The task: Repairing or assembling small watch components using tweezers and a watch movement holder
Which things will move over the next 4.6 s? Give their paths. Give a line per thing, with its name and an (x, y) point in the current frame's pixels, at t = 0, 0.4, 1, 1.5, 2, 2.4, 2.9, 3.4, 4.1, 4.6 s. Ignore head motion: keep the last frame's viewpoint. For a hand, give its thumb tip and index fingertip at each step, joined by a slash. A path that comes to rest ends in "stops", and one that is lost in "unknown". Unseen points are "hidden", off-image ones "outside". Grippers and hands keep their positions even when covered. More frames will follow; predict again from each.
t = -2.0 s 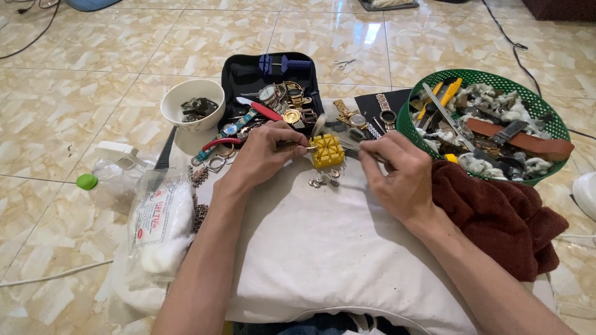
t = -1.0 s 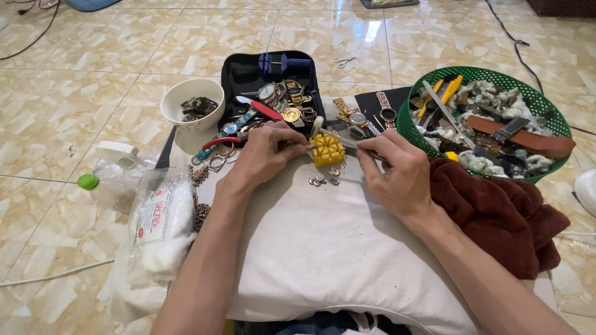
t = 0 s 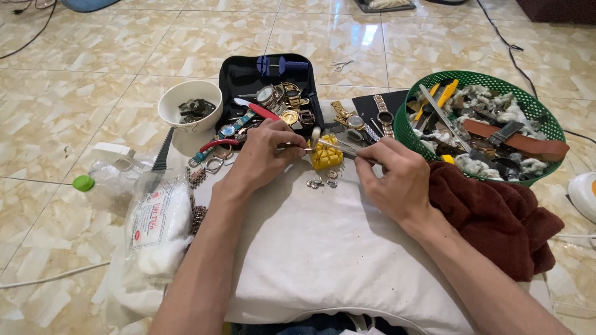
yellow plastic watch band holder block: (325, 153) (325, 153) (325, 153) (325, 152) (270, 168) (226, 164) (239, 172) stops
small watchmaker's hammer: (350, 151) (349, 147) (355, 135) (342, 127) (332, 125) stops
metal watch bracelet piece: (297, 147) (297, 148) (295, 147) (283, 119) (260, 107) (268, 111) (317, 129) (316, 142) (312, 144) (314, 140)
left hand: (305, 150)/(306, 152) (305, 148)/(308, 152) (304, 150)/(307, 149) (291, 125)/(291, 113) (265, 104)/(275, 97) (274, 107)/(284, 100) (315, 132)/(322, 120) (322, 149)/(331, 140) (325, 139)/(319, 145) (323, 146)/(331, 133)
right hand: (357, 155)/(356, 155) (357, 155)/(356, 154) (366, 145)/(361, 140) (338, 165)/(323, 122) (279, 183)/(273, 160) (263, 185)/(260, 171) (345, 133)/(336, 125) (337, 151)/(329, 136) (352, 142)/(338, 136) (342, 174)/(336, 169)

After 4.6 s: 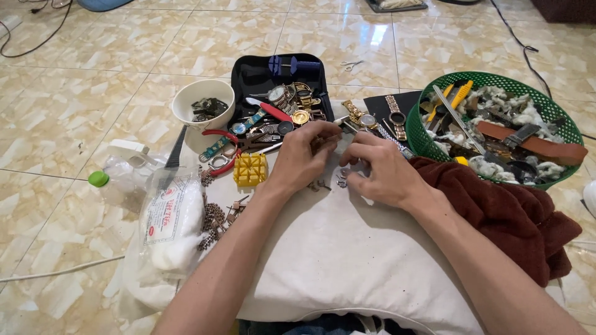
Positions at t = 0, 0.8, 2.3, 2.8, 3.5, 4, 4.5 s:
left hand: (333, 146)/(342, 132) (330, 149)/(334, 135) (337, 151)/(341, 138) (337, 154)/(340, 139) stops
right hand: (352, 174)/(347, 168) (347, 141)/(346, 134) (355, 149)/(343, 140) (354, 146)/(351, 137) (352, 148)/(355, 133) (349, 151)/(354, 136) (346, 154)/(353, 134)

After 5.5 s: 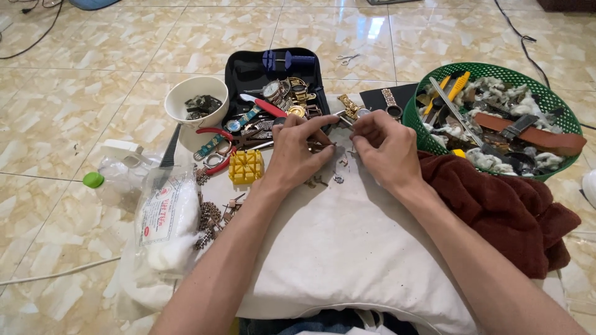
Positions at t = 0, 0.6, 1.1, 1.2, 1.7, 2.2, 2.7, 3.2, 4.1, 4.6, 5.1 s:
right hand: (359, 139)/(354, 130) (352, 157)/(341, 147) (344, 145)/(345, 133) (343, 146)/(344, 134) (341, 146)/(343, 134) (342, 145)/(344, 135) (344, 144)/(345, 134) (347, 146)/(337, 139) (346, 148)/(337, 143) (342, 145)/(342, 129) (343, 151)/(339, 133)

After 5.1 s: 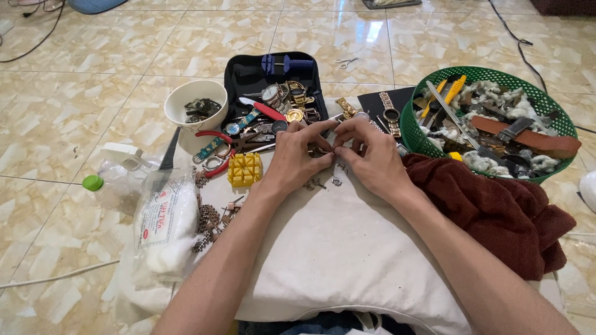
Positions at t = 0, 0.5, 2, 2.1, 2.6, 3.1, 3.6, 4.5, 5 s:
left hand: (333, 157)/(336, 125) (334, 157)/(337, 126) (330, 155)/(335, 128) (330, 156)/(335, 128) (330, 154)/(333, 129) (330, 156)/(329, 144) (333, 151)/(327, 149) stops
right hand: (340, 153)/(336, 136) (344, 153)/(333, 138) (342, 155)/(339, 140) (342, 155)/(338, 140) (341, 154)/(339, 140) (364, 143)/(364, 138) (356, 139)/(361, 136) (357, 132)/(361, 132) (356, 137)/(361, 135)

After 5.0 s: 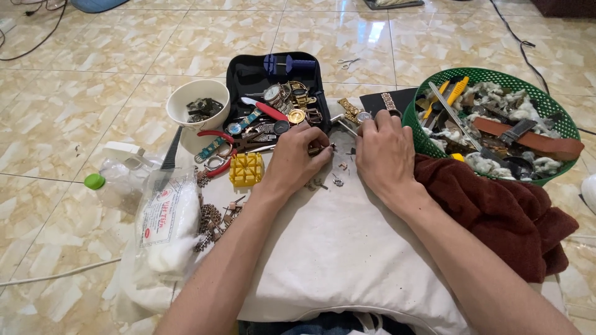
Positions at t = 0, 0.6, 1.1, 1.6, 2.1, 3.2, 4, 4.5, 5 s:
small watchmaker's hammer: (350, 129) (348, 131) (358, 120) (350, 128) (365, 116) (354, 135) (350, 135) (351, 130) (359, 134)
right hand: (358, 137)/(363, 135) (358, 133)/(363, 135) (366, 121)/(370, 125) (361, 134)/(367, 132) (373, 122)/(378, 125) (369, 147)/(364, 131) (360, 142)/(362, 138) (358, 134)/(358, 131) (372, 140)/(367, 136)

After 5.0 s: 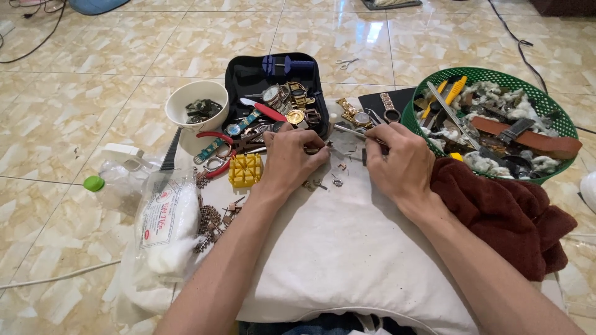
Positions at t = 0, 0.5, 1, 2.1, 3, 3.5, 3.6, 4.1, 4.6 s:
small watchmaker's hammer: (357, 133) (356, 131) (357, 126) (359, 129) (356, 134) (357, 132) (353, 131) (343, 125) (343, 125)
metal watch bracelet piece: (318, 148) (318, 148) (317, 148) (317, 147) (316, 148) (314, 142) (312, 141) (317, 135) (321, 135)
left hand: (329, 151)/(324, 149) (328, 148)/(324, 149) (327, 149)/(323, 150) (325, 146)/(324, 147) (326, 147)/(320, 149) (326, 141)/(328, 140) (327, 136)/(327, 136) (308, 119)/(298, 112) (329, 142)/(320, 134)
right hand: (371, 139)/(366, 136) (371, 140)/(363, 137) (373, 138)/(365, 139) (374, 139)/(369, 136) (369, 144)/(366, 142) (373, 145)/(364, 130) (359, 144)/(354, 129) (333, 152)/(329, 143) (344, 143)/(337, 133)

